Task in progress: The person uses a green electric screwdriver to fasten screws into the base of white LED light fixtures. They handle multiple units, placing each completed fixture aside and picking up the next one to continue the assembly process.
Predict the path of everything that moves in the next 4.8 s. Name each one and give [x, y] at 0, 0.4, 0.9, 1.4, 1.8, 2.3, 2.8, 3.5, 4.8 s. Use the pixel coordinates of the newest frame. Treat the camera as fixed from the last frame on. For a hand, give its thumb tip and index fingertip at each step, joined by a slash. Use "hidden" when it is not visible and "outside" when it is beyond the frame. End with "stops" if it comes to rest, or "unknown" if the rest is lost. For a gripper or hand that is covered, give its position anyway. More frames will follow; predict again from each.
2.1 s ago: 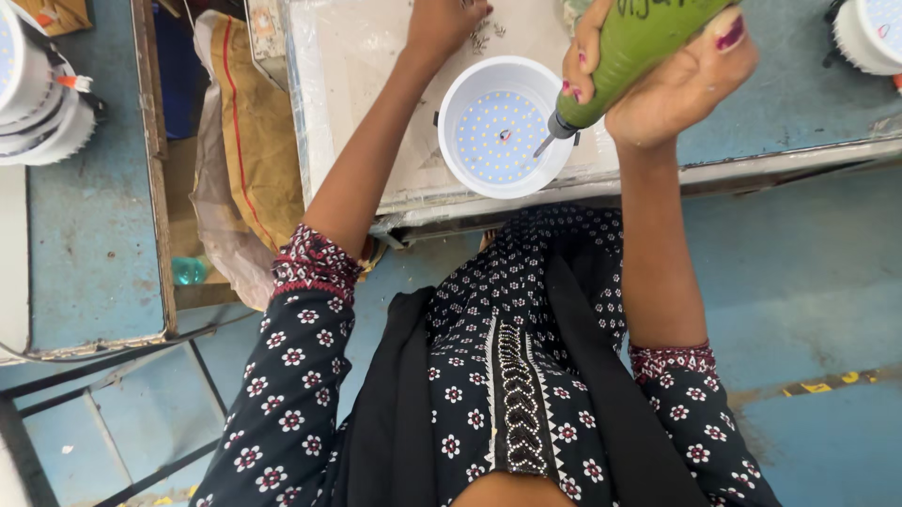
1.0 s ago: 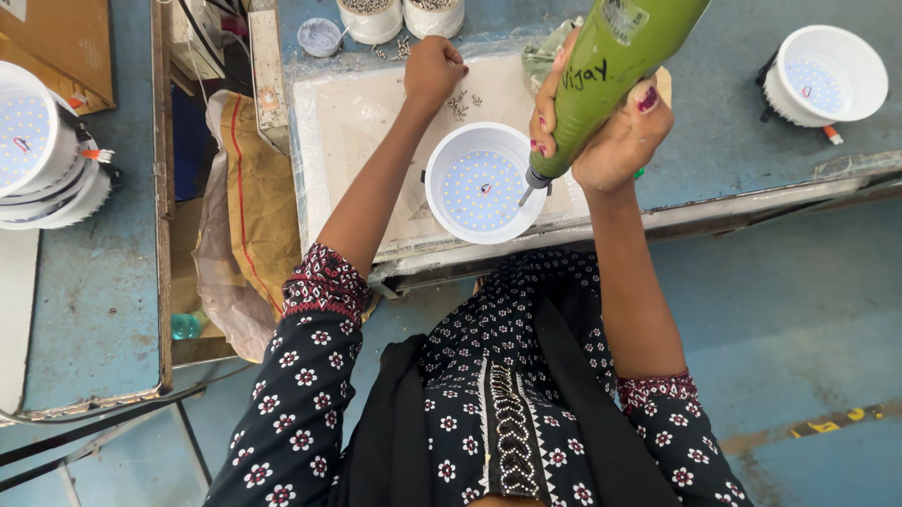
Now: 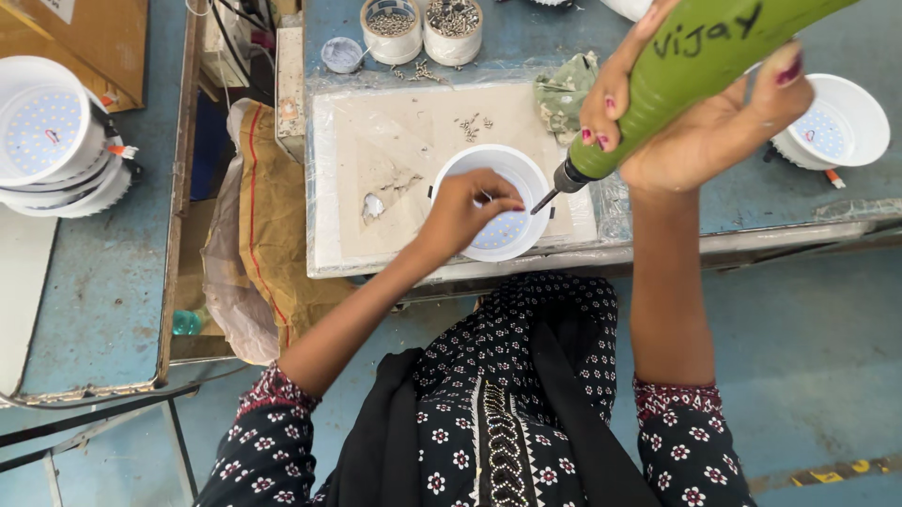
green electric screwdriver: [684, 63] [636, 79] [615, 91] [610, 92] [591, 72] [586, 62] [578, 45] [574, 48] [596, 81]
left hand: [515, 205]/[515, 200] [475, 177]/[479, 169] [484, 208]/[490, 204] [443, 197]/[446, 191] [442, 203]/[441, 193] [444, 199]/[447, 197] [455, 216]/[450, 205] [456, 196]/[452, 204] [475, 242]/[474, 242]
right hand: [807, 73]/[644, 55] [747, 69]/[611, 68] [718, 86]/[596, 78] [697, 83]/[581, 75] [643, 73]/[548, 65] [638, 73]/[550, 61] [630, 70]/[545, 60] [617, 76]/[538, 59] [649, 99]/[559, 90]

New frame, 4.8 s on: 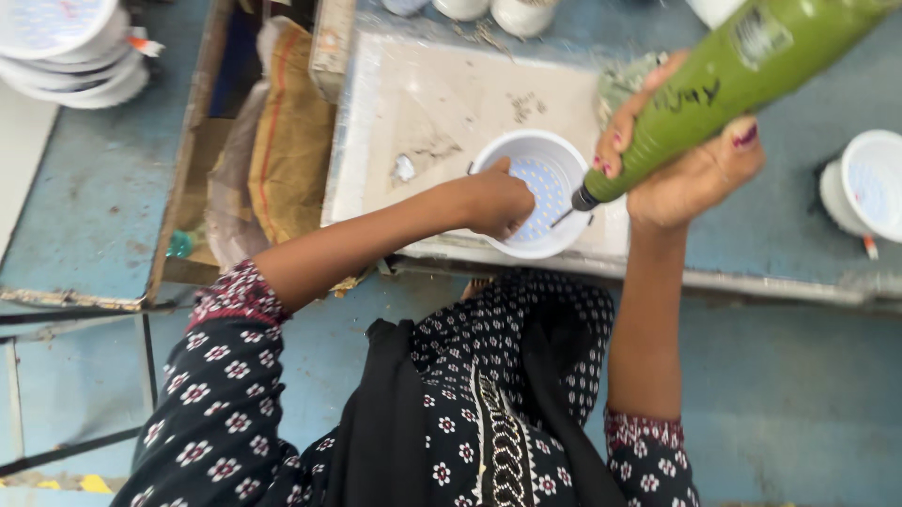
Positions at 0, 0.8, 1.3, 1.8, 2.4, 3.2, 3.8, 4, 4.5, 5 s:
green electric screwdriver: [705, 96] [738, 77] [723, 70] [730, 46] [703, 50] [699, 82] [705, 41] [732, 39] [746, 37] [782, 17]
left hand: [495, 230]/[495, 230] [532, 223]/[531, 191] [535, 213]/[532, 181] [516, 163]/[501, 115] [491, 153]/[494, 142] [487, 154]/[495, 145] [489, 147]/[493, 141] [499, 109]/[497, 104] [526, 74]/[529, 72] [532, 178]/[532, 174]
right hand: [764, 128]/[655, 95] [870, 102]/[723, 64] [867, 90]/[731, 46] [851, 69]/[717, 21] [784, 69]/[685, 33] [625, 93]/[658, 57] [632, 62]/[659, 40] [660, 52]/[688, 28] [661, 69]/[686, 39] [699, 44]/outside

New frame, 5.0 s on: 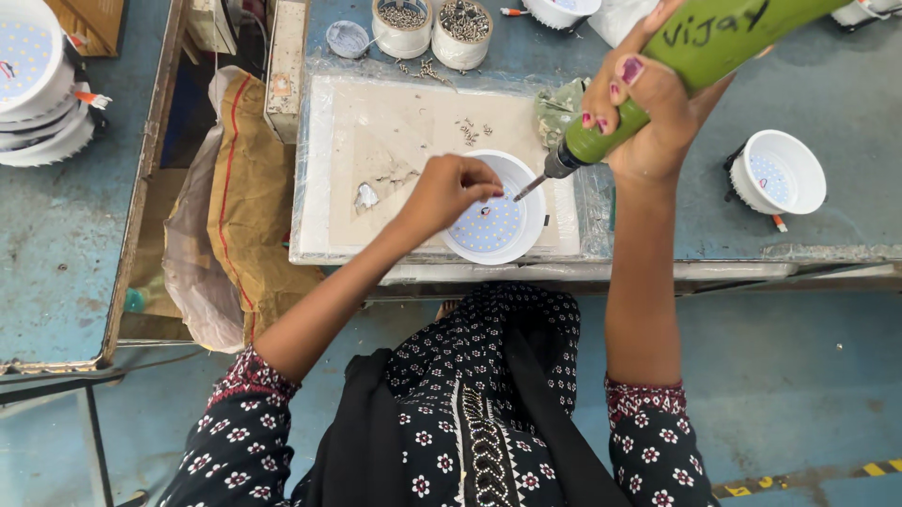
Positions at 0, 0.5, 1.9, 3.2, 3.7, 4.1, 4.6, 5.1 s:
green electric screwdriver: [698, 45] [691, 55] [566, 74] [661, 146] [627, 156] [596, 151] [585, 173] [664, 160]
left hand: [496, 192]/[496, 188] [498, 216]/[500, 216] [458, 180]/[447, 193] [456, 174]/[440, 188] stops
right hand: [634, 69]/[650, 26] [650, 73]/[652, 29] [521, 93]/[541, 46] [600, 157]/[616, 129] [559, 163]/[594, 122] [532, 159]/[560, 126] [495, 180]/[521, 160] [601, 168]/[635, 128]

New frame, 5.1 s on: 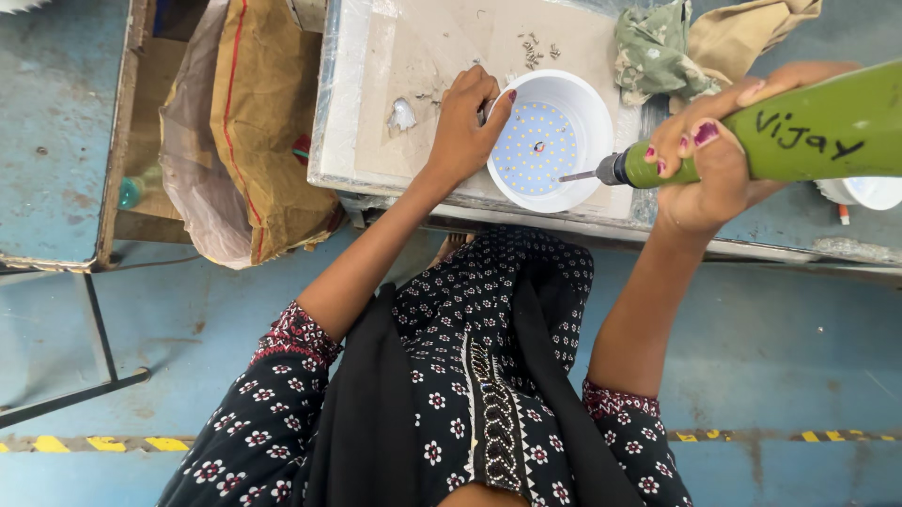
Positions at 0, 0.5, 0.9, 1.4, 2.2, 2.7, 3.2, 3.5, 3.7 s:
green electric screwdriver: [796, 134] [781, 135] [774, 140] [769, 152] [810, 28] hidden hidden hidden hidden
right hand: [711, 129]/[770, 85] [703, 129]/[756, 89] [701, 138]/[750, 94] [698, 157]/[776, 96] [759, 23]/outside unknown

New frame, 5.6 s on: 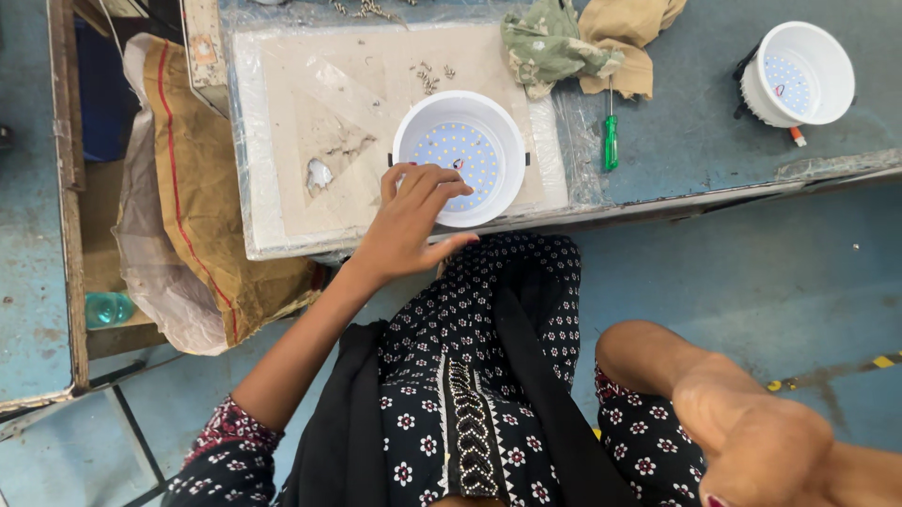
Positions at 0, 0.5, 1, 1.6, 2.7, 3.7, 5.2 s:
white round LED light fixture: [458, 158] [477, 158] [462, 157] [465, 153] [456, 169] [453, 160] [448, 158]
small black wire clamp: hidden hidden [483, 148] [473, 145] [460, 163] [462, 157] [457, 155]
left hand: [458, 232]/[459, 196] [434, 177]/[440, 178] [416, 142]/[419, 130] [449, 137]/[451, 80] [444, 172]/[445, 156] [460, 173]/[463, 155] [457, 165]/[456, 151]

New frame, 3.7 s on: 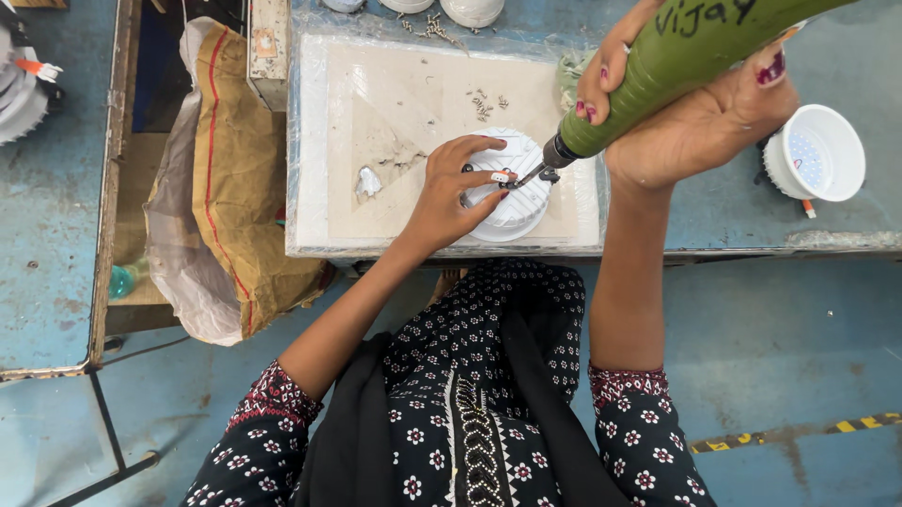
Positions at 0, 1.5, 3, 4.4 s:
green electric screwdriver: [676, 54] [667, 58] [669, 43] [516, 4]
small black wire clamp: [507, 183] [501, 179] hidden [437, 194]
left hand: [503, 198]/[509, 181] [500, 190]/[501, 176] [506, 188]/[501, 177] [438, 171]/[442, 168]
right hand: [793, 79]/[645, 33] [632, 51]/[625, 58] [606, 51]/[609, 45] [652, 9]/outside

